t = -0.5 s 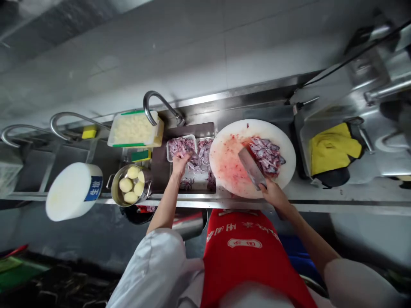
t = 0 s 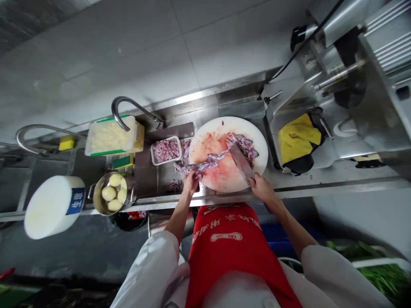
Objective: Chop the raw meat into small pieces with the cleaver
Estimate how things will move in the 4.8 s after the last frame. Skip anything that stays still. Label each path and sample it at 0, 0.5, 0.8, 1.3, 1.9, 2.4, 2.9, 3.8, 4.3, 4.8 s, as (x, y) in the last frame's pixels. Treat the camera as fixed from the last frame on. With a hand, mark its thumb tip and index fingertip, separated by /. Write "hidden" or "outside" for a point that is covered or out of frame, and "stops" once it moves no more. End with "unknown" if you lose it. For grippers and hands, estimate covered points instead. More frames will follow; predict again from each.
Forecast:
steel cleaver: (242, 163) (216, 148) (208, 132) (227, 147) (216, 151) (211, 152) (232, 152) (220, 150) (222, 149) (233, 155)
long strip of raw meat: (204, 164) (199, 175) (198, 175) (205, 168) (206, 166) (205, 167) (201, 165) (198, 172) (206, 167) (214, 165)
left hand: (197, 168)/(194, 172) (194, 185)/(194, 183) (195, 186)/(196, 184) (209, 165)/(209, 162) (211, 168)/(212, 166) (210, 167)/(211, 165) (203, 162)/(201, 153) (188, 168)/(191, 176) (209, 174)/(210, 167) (215, 158)/(213, 158)
right hand: (250, 179)/(252, 180) (226, 164)/(229, 162) (219, 154)/(224, 152) (235, 163)/(237, 162) (227, 166)/(229, 165) (224, 168)/(226, 167) (240, 167)/(242, 165) (230, 167)/(232, 164) (230, 166)/(233, 164) (240, 171)/(241, 170)

